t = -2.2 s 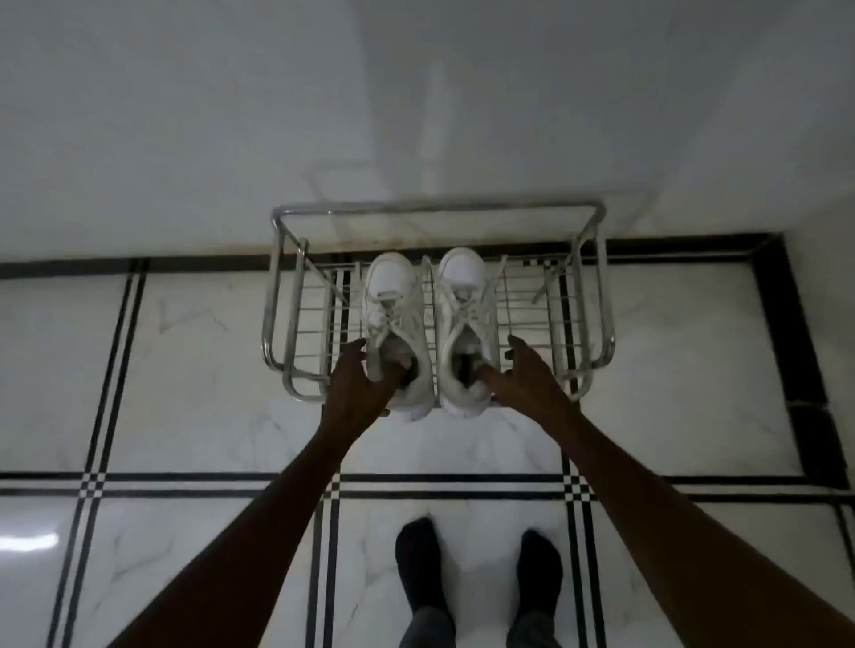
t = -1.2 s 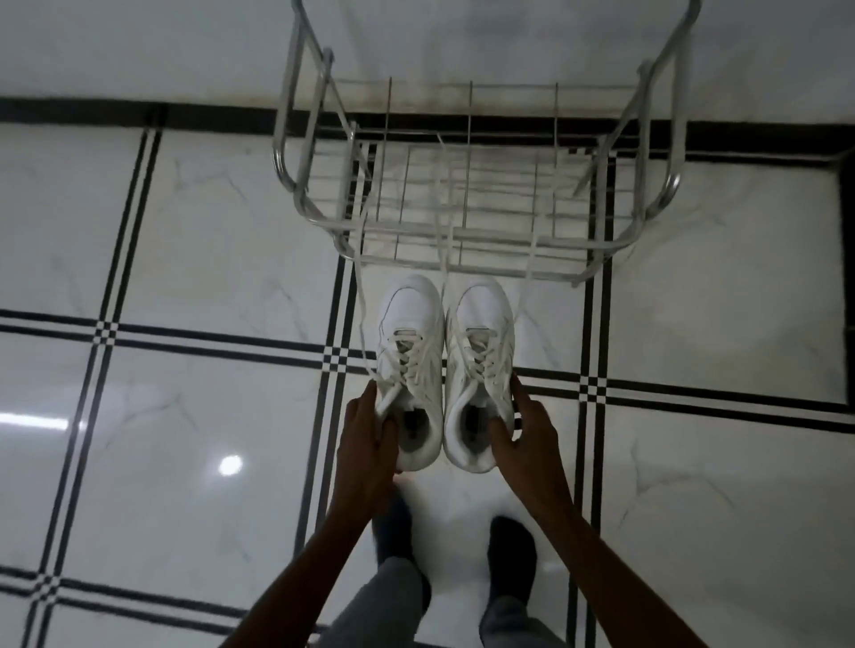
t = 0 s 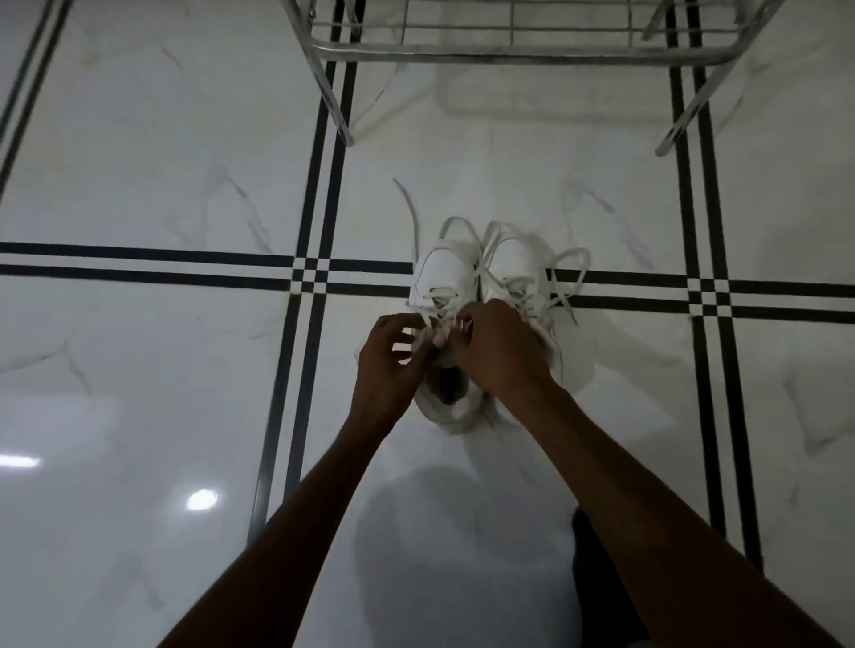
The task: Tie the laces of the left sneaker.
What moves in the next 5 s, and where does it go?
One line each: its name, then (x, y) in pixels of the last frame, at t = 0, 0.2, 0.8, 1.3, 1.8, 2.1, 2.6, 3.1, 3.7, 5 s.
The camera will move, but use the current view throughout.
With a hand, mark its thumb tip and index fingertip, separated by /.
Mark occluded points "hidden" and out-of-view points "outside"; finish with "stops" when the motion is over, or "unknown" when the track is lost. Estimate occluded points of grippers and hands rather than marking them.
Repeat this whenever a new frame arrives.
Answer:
white left sneaker: (445, 334) (442, 339) (429, 352) (423, 364) (424, 366) (423, 375) (423, 377) (422, 373) (426, 359) (415, 361)
left hand: (440, 334)/(429, 323) (428, 327)/(423, 326) (400, 329)/(399, 330) (393, 309)/(404, 309) (396, 332)/(391, 333) (386, 312)/(395, 322) (404, 309)/(414, 329) (382, 307)/(386, 317) (326, 342)/(324, 357) (381, 348)/(379, 355)
right hand: (453, 322)/(461, 321) (445, 320)/(447, 314) (459, 317)/(464, 319) (447, 315)/(453, 318) (444, 318)/(452, 317) (426, 311)/(423, 309) (420, 336)/(429, 337) (422, 306)/(424, 300) (499, 300)/(514, 308) (449, 345)/(441, 348)

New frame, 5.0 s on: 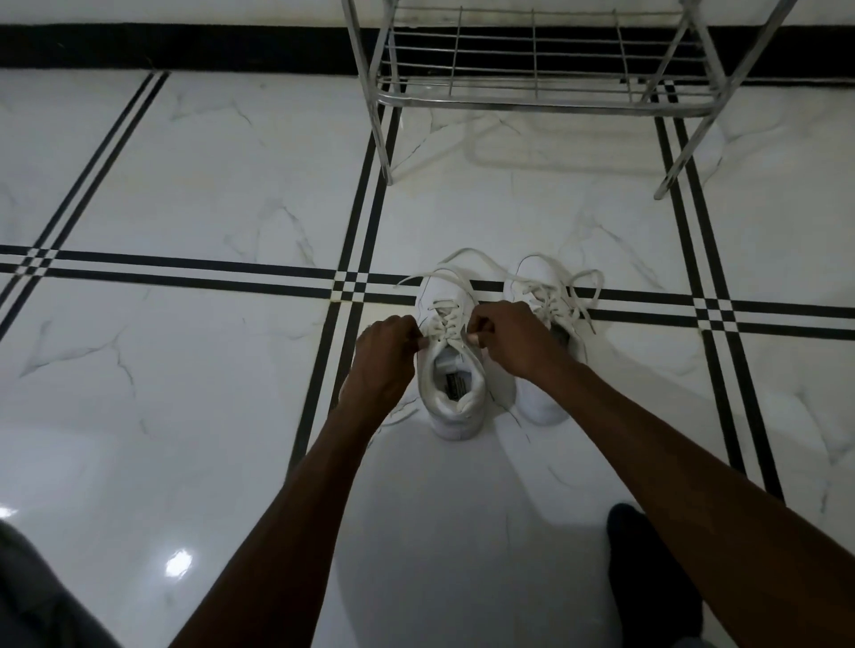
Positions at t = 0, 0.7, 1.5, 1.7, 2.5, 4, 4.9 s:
left hand: (418, 339)/(417, 345) (414, 342)/(411, 350) (426, 294)/(439, 289) (431, 301)/(449, 284) (434, 310)/(416, 293) (407, 336)/(404, 341) (392, 344)/(410, 345)
right hand: (482, 336)/(474, 340) (480, 340)/(480, 341) (462, 302)/(453, 276) (454, 300)/(461, 295) (452, 327)/(448, 316) (492, 327)/(474, 295) (505, 339)/(490, 332)

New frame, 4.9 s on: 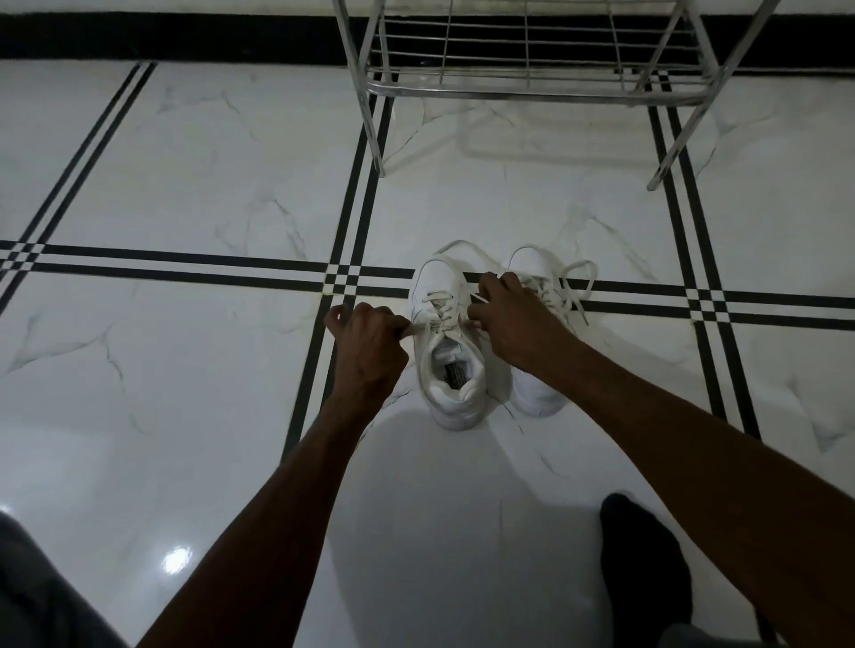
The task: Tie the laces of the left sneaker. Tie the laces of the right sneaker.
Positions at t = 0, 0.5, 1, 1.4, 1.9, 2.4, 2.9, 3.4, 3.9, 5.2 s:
white left sneaker: (446, 342) (440, 341) (402, 330) (431, 325) stops
white right sneaker: (538, 330) (538, 330) (538, 330) (548, 331) (549, 329) (542, 333) (533, 337) (529, 338) stops
left hand: (385, 337)/(402, 338) (398, 334)/(407, 333) (368, 301)/(383, 312) (449, 278)/(454, 280) (554, 299)/(536, 299) (520, 298)/(513, 305) (513, 293)/(504, 309) (511, 241)/(513, 266) (513, 270)/(508, 290) (443, 221)/(421, 244)
right hand: (498, 331)/(482, 324) (494, 326)/(484, 323) (425, 334)/(431, 325) (507, 291)/(507, 287) (551, 289)/(559, 315) (559, 302)/(553, 298) (540, 288)/(541, 286) (509, 299)/(495, 302) (537, 299)/(541, 298) (539, 275)/(543, 274)

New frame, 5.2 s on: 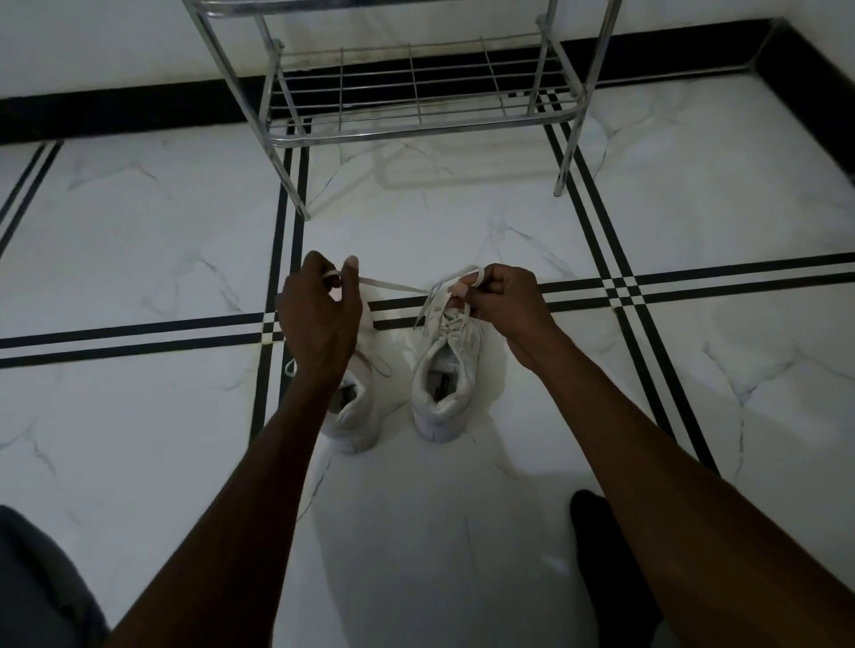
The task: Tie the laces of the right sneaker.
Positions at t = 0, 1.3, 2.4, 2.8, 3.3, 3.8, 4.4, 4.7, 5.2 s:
left hand: (354, 258)/(339, 282) (420, 307)/(422, 317) (424, 319)/(426, 331) (414, 323)/(423, 331) (410, 327)/(411, 336) (407, 337)/(386, 337) (415, 326)/(422, 346) (409, 306)/(430, 321) (425, 308)/(439, 290)
right hand: (455, 292)/(460, 291) (463, 311)/(474, 312) (477, 313)/(478, 323) (481, 312)/(485, 324) (472, 313)/(479, 326) (468, 326)/(491, 321) (484, 315)/(479, 332) (474, 276)/(467, 295) (451, 306)/(458, 291)

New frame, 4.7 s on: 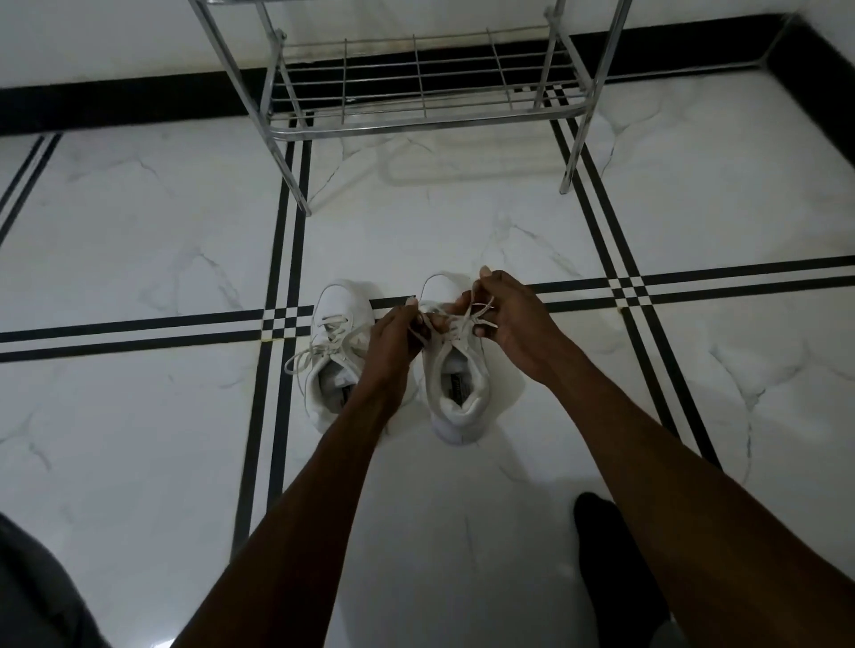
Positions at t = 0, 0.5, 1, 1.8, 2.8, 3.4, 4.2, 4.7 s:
left hand: (413, 304)/(433, 320) (429, 306)/(443, 288) (431, 315)/(429, 300) (429, 324)/(430, 298) (393, 343)/(396, 337) (390, 337)/(394, 333) (391, 344)/(396, 340) (388, 347)/(394, 348)
right hand: (479, 275)/(472, 294) (455, 305)/(463, 289) (442, 306)/(438, 308) (441, 318)/(446, 313) (498, 333)/(501, 338) (498, 332)/(502, 333) (498, 332)/(493, 334) (529, 341)/(521, 333)

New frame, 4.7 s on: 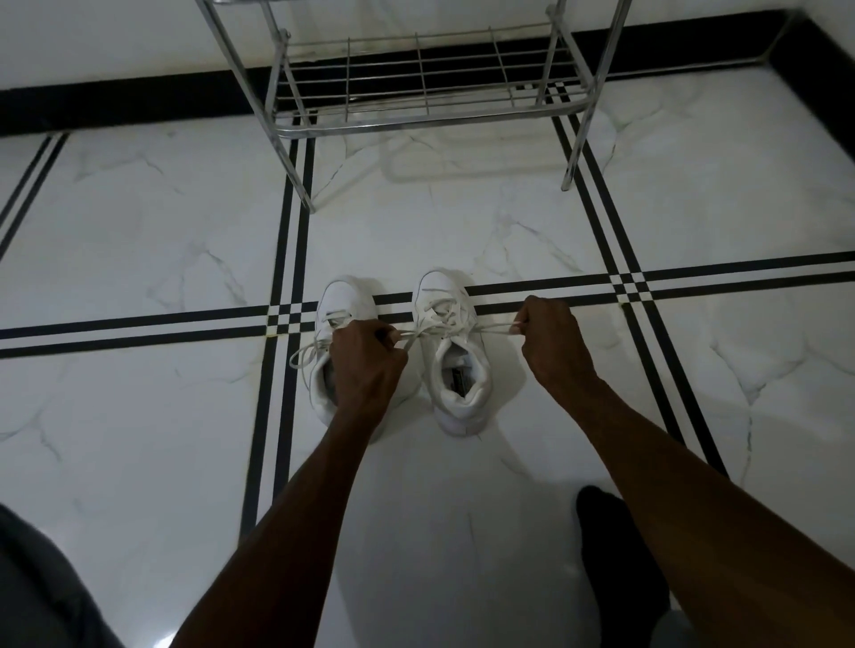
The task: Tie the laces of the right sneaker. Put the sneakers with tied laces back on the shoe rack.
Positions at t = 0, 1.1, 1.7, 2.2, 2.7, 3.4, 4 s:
white left sneaker: (341, 355) (341, 355) (341, 355) (345, 360) (367, 350) outside outside
white right sneaker: (452, 351) (450, 352) (452, 351) (445, 352) (430, 341) outside outside
left hand: (391, 341)/(397, 342) (422, 350)/(428, 312) (393, 359)/(409, 351) (333, 330)/(325, 336) (350, 369)/(348, 338) outside outside
right hand: (531, 335)/(522, 328) (475, 335)/(469, 325) (517, 341)/(500, 342) (452, 365)/(465, 326) (440, 353)/(448, 333) outside outside

